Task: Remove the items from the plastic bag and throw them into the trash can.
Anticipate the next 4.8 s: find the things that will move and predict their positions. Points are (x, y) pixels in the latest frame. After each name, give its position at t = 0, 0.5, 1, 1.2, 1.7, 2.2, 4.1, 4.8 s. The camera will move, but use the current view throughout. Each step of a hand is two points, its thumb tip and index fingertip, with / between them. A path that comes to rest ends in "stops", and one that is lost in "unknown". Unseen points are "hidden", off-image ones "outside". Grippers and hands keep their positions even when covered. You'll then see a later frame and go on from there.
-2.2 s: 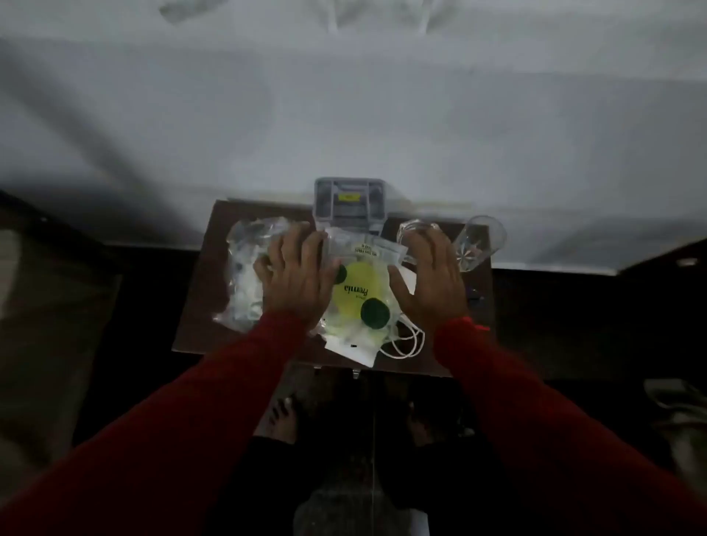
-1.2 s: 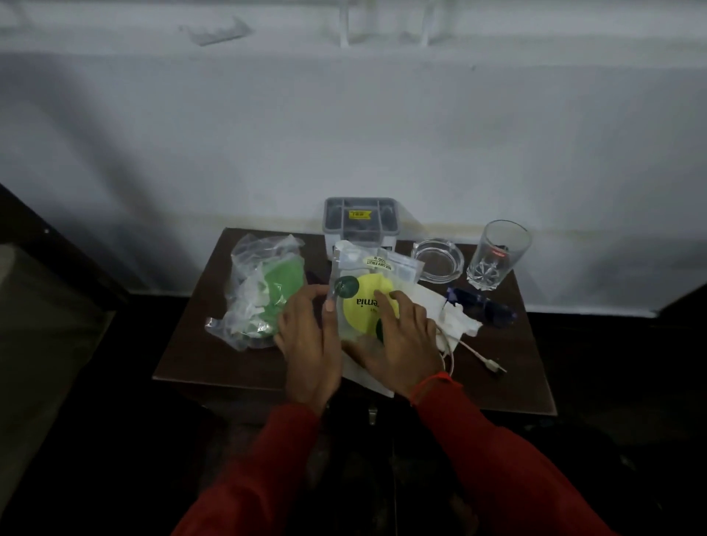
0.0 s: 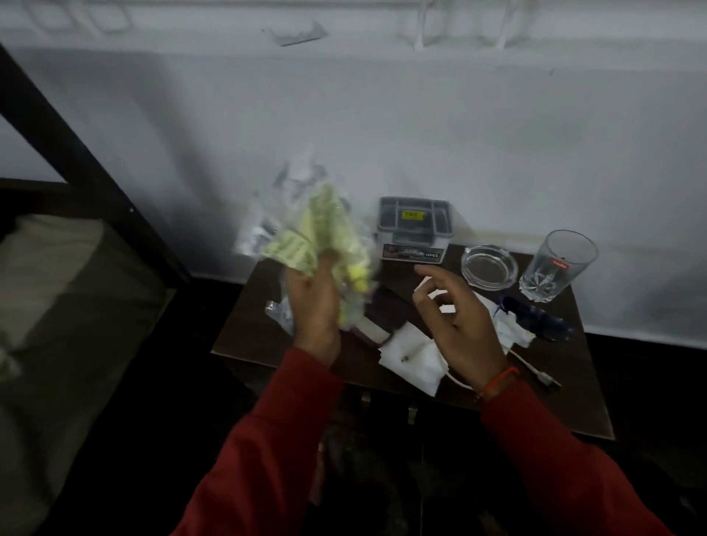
plastic pouch with yellow label: (312, 241) (203, 222) (276, 221) (318, 229) (303, 246) (305, 248) hidden hidden
clear plastic bag with green contents: (282, 312) (322, 277) (361, 223) (392, 254) (368, 264) (367, 267) outside (636, 523)
small crumpled white tissue: (513, 330) (513, 330) hidden hidden hidden (536, 288) hidden hidden
left hand: (329, 254)/(325, 244) (238, 235)/(196, 241) (285, 212)/(335, 218) (367, 251)/(350, 235) (354, 255)/(331, 241) (358, 256)/(332, 242) (663, 507)/(632, 490) (699, 485)/(690, 489)
right hand: (417, 295)/(414, 271) (332, 275)/(346, 248) (415, 212)/(417, 178) (447, 244)/(439, 225) (525, 319)/(515, 303) (545, 293)/(545, 291) outside/(621, 513) (612, 528)/(607, 514)

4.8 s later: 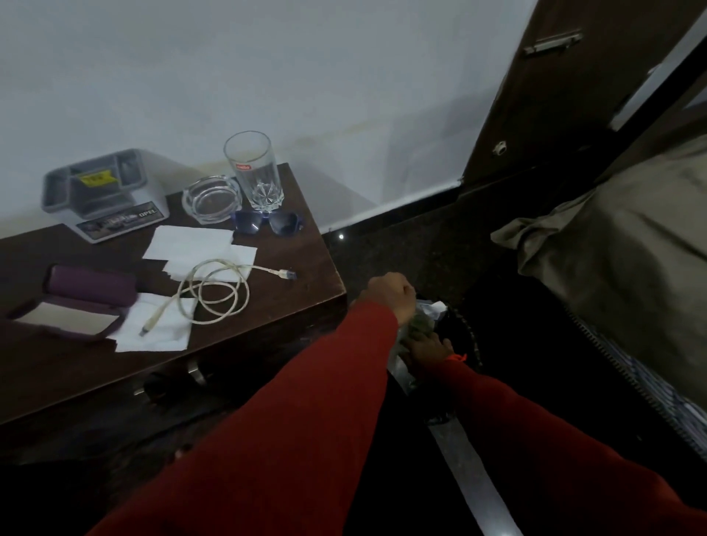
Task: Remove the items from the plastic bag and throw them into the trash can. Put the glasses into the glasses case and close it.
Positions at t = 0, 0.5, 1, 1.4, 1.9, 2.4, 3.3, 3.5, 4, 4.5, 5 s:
clear plastic bag with green contents: (415, 337) (407, 312) stops
purple glasses case: (80, 302) (80, 302) (80, 302) (80, 302) (61, 296) (75, 265) (102, 252) (108, 251) (105, 247) (113, 254) (118, 252)
blue sunglasses: (267, 222) (267, 222) (267, 222) (247, 218) (235, 214) (106, 233) (92, 247) (110, 250) (118, 256) (116, 260) (127, 258)
left hand: (408, 289)/(410, 295) (339, 278)/(347, 272) (45, 298)/(58, 289) (49, 304)/outside (58, 315)/(25, 318) (93, 283)/(87, 270) (114, 272)/(118, 252) (119, 272)/(116, 247) (122, 274)/(116, 249) (125, 277)/(122, 253) (126, 276)/(127, 251)
right hand: (402, 351)/(403, 343) (372, 266)/(368, 266) (201, 248)/(184, 245) (248, 228)/(246, 205) (241, 219)/(237, 204) (112, 248)/(112, 230) (113, 257)/(84, 232) (113, 249)/(96, 222) (119, 255)/(106, 233) (114, 248)/(108, 228) (120, 236)/(114, 225)

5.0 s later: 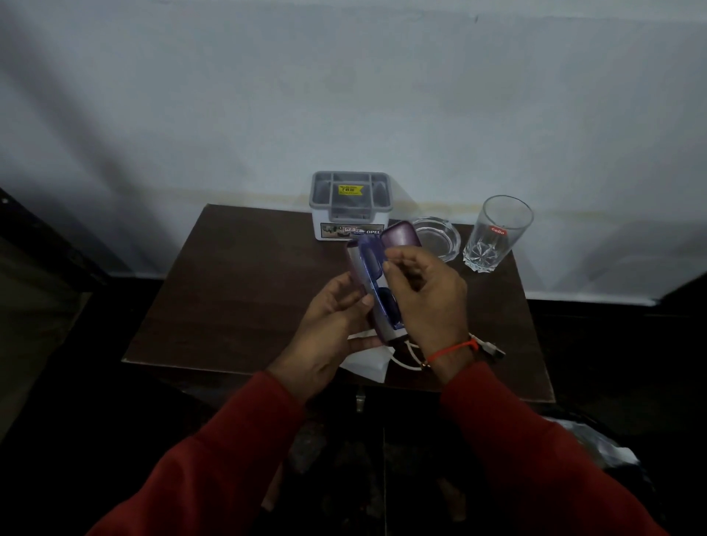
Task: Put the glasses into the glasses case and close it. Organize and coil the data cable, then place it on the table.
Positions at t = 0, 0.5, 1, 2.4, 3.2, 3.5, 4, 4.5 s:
purple glasses case: (387, 279) (376, 274) (350, 266) (300, 263) (328, 255) (330, 264) hidden hidden
blue sunglasses: (381, 283) (361, 280) hidden hidden hidden hidden hidden hidden
white USB cable: (411, 354) (411, 354) (411, 354) (411, 354) (409, 338) (414, 336) (471, 333) (422, 310)
left hand: (372, 298)/(377, 274) (355, 288)/(359, 269) (339, 268)/(352, 269) (267, 255)/(262, 251) (317, 257)/(310, 231) (357, 277)/(361, 258) (398, 255)/(414, 242) (387, 238)/(395, 246)
right hand: (389, 263)/(388, 251) (399, 249)/(403, 237) (367, 282)/(361, 250) (385, 297)/(382, 278) (418, 311)/(411, 300) (419, 301)/(414, 302) (446, 254)/(452, 246) (439, 236)/(443, 230)

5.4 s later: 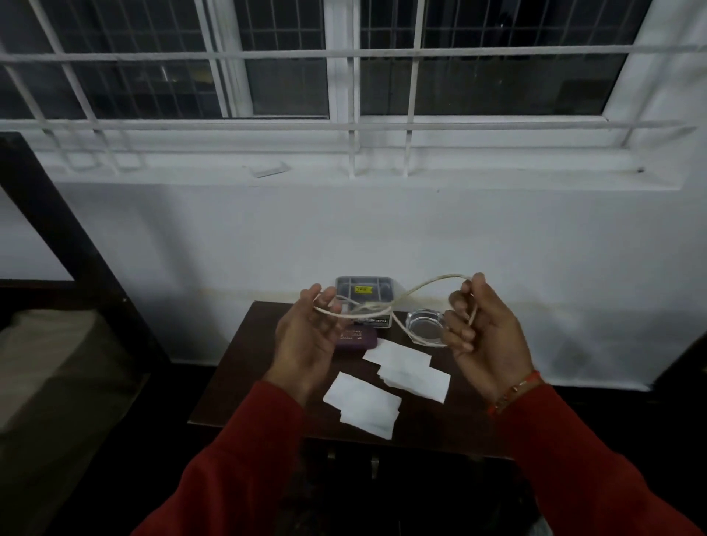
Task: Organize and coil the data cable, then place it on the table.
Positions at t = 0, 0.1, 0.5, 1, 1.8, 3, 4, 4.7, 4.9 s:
white USB cable: (392, 307) (383, 326) (409, 322) (395, 328) (389, 316) (414, 290) (396, 318) (374, 312) (402, 350)
left hand: (318, 287)/(328, 283) (331, 283)/(342, 273) (398, 310)/(420, 298) (375, 296)/(360, 329) (334, 278)/(344, 300) (345, 279)/(343, 261) (375, 293)/(409, 311) (376, 309)/(381, 321) (407, 329)/(416, 373)
right hand: (473, 276)/(462, 294) (447, 288)/(431, 300) (417, 309)/(407, 293) (433, 288)/(426, 295) (451, 276)/(445, 298) (441, 290)/(426, 303) (430, 301)/(431, 316) (403, 333)/(396, 330) (412, 327)/(404, 322)

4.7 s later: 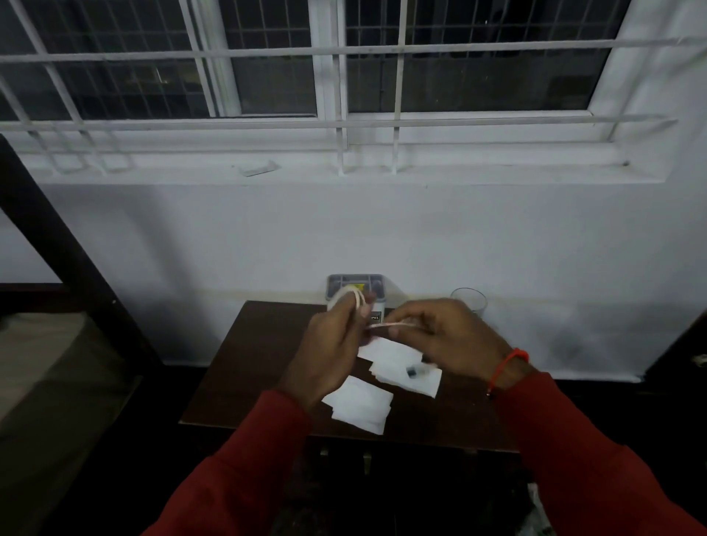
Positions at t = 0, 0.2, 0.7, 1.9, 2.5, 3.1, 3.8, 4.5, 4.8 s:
white USB cable: (359, 307) (387, 344) (360, 311) (347, 299) (340, 290) (346, 283) (360, 316) (382, 337) (380, 332)
left hand: (363, 304)/(368, 317) (393, 323)/(404, 367) (333, 275)/(336, 295) (314, 274)/(319, 282) (269, 279)/(286, 267) (304, 281)/(315, 289) (343, 276)/(362, 292) (380, 312)/(400, 353) (379, 304)/(401, 332)
right hand: (390, 328)/(382, 325) (399, 322)/(391, 317) (424, 311)/(409, 299) (415, 290)/(411, 289) (507, 260)/(500, 276) (473, 264)/(485, 295) (383, 316)/(376, 295) (410, 299)/(410, 291) (405, 302)/(396, 300)

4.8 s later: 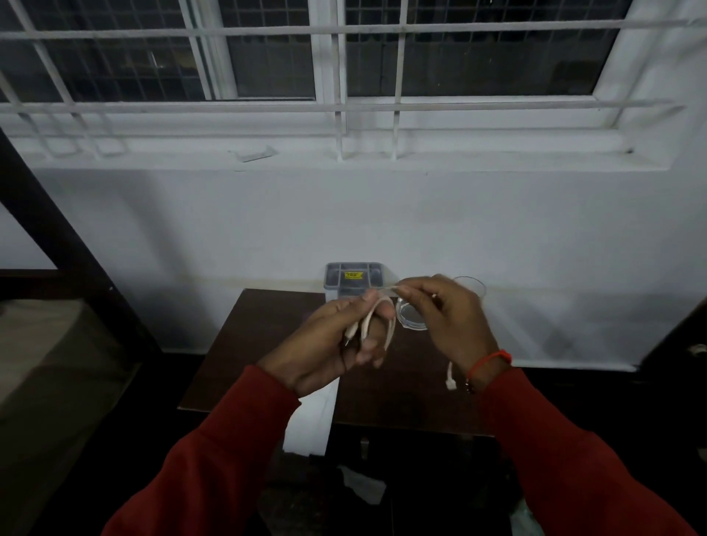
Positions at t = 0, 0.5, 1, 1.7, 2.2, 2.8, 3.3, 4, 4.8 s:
white USB cable: (378, 318) (374, 336) (376, 324) (361, 307) (362, 309) (384, 308) (371, 308) stops
left hand: (377, 289)/(398, 318) (374, 313)/(388, 343) (369, 280)/(385, 307) (343, 270)/(372, 287) (347, 274)/(369, 295) (353, 286)/(365, 287) (367, 295)/(362, 284) (358, 302)/(366, 287) (354, 302)/(368, 274)
right hand: (403, 288)/(394, 287) (385, 315)/(389, 311) (389, 310)/(372, 304) (384, 314)/(369, 314) (374, 315)/(376, 312) (397, 308)/(403, 308) (387, 308)/(390, 306) (401, 299)/(396, 292) (389, 301)/(370, 298)

